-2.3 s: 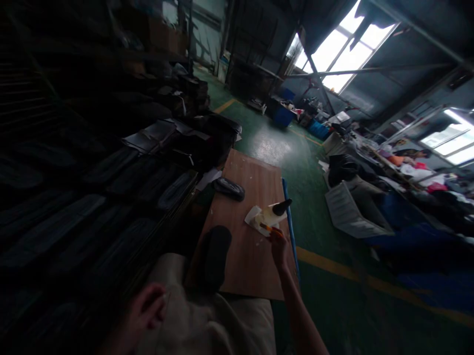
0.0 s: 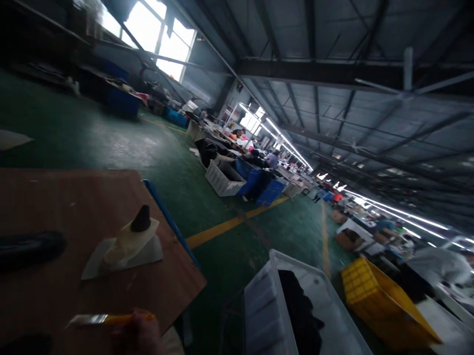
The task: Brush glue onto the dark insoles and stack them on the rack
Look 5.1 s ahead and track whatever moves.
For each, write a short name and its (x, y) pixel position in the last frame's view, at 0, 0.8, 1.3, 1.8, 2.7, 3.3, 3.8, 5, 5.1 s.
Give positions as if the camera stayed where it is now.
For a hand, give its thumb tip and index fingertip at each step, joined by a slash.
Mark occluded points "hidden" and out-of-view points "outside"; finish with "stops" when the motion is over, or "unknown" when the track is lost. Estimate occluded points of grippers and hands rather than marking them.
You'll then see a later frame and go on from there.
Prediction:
orange-handled glue brush: (111, 319) (82, 342) outside outside outside outside outside outside outside

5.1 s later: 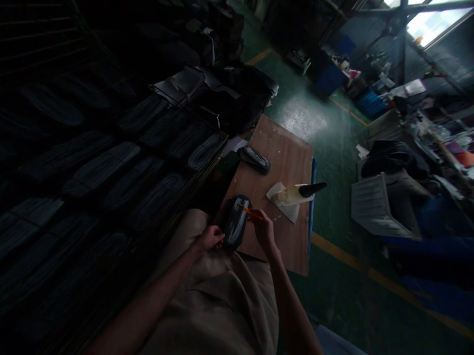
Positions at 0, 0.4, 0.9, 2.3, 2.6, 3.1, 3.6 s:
orange-handled glue brush: (252, 213) (242, 233) (254, 229) (254, 244) (253, 255) (263, 234) (258, 227)
right hand: (253, 218)/(248, 213) (245, 239)/(239, 236) (257, 236)/(254, 232) (256, 251)/(252, 245) (258, 259)/(255, 253) (266, 239)/(263, 234) (262, 233)/(259, 227)

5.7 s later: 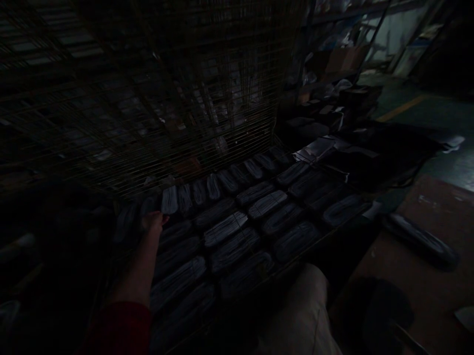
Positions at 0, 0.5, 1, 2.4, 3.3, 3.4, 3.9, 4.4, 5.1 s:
orange-handled glue brush: hidden hidden outside outside (436, 327) (435, 322) (427, 343) (413, 341) outside
dark insole: (385, 316) (385, 316) (385, 316) (387, 328) (385, 325) (385, 325) (387, 326) stops

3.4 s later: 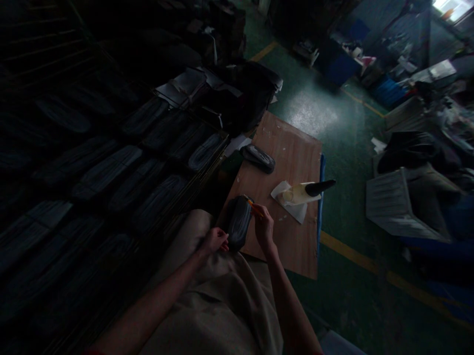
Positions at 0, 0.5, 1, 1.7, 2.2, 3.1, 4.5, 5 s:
orange-handled glue brush: (255, 207) (251, 221) (247, 223) (254, 249) (252, 242) (257, 207) hidden hidden
dark insole: (239, 222) (240, 222) (240, 222) (240, 222) (240, 223) (239, 223) outside outside
left hand: (227, 233)/(225, 236) (229, 234)/(225, 236) (229, 234)/(225, 235) (229, 234)/(225, 236) (230, 234)/(225, 236) (226, 234)/(225, 235) outside unknown
right hand: (256, 212)/(251, 207) (257, 223)/(253, 220) (250, 231)/(245, 227) (261, 255)/(257, 250) (257, 248)/(254, 242) (259, 213)/(256, 207) unknown

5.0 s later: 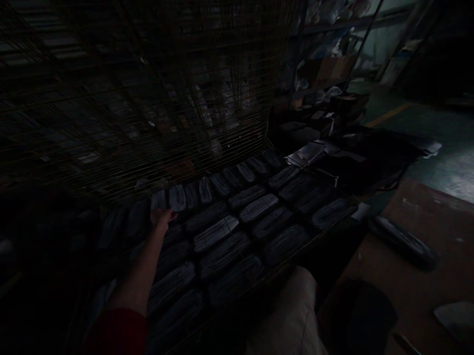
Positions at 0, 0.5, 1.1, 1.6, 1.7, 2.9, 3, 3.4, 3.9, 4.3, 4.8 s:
orange-handled glue brush: hidden outside outside (416, 334) (415, 338) outside outside outside (404, 335) (419, 328) (410, 323)
dark insole: (195, 196) (179, 199) hidden hidden hidden hidden hidden hidden hidden hidden hidden
dark insole: (368, 318) (368, 318) (368, 318) (369, 328) stops

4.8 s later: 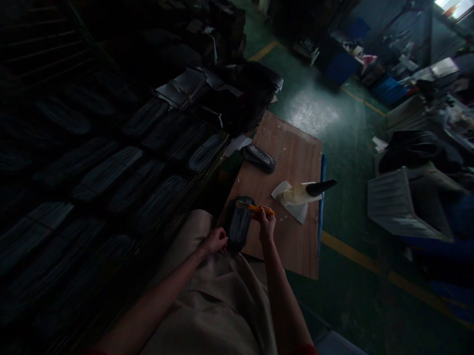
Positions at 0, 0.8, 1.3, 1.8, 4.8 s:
orange-handled glue brush: (256, 208) (254, 241) (251, 239) (252, 249) hidden
dark insole: (240, 223) (240, 223) (240, 222) (239, 223) outside
left hand: (228, 238)/(226, 238) (227, 237)/(225, 237) (228, 236)/(225, 236) (228, 236)/(226, 237) outside
right hand: (263, 208)/(260, 208) (262, 242)/(260, 241) (256, 239)/(254, 237) (262, 250)/(259, 248) unknown

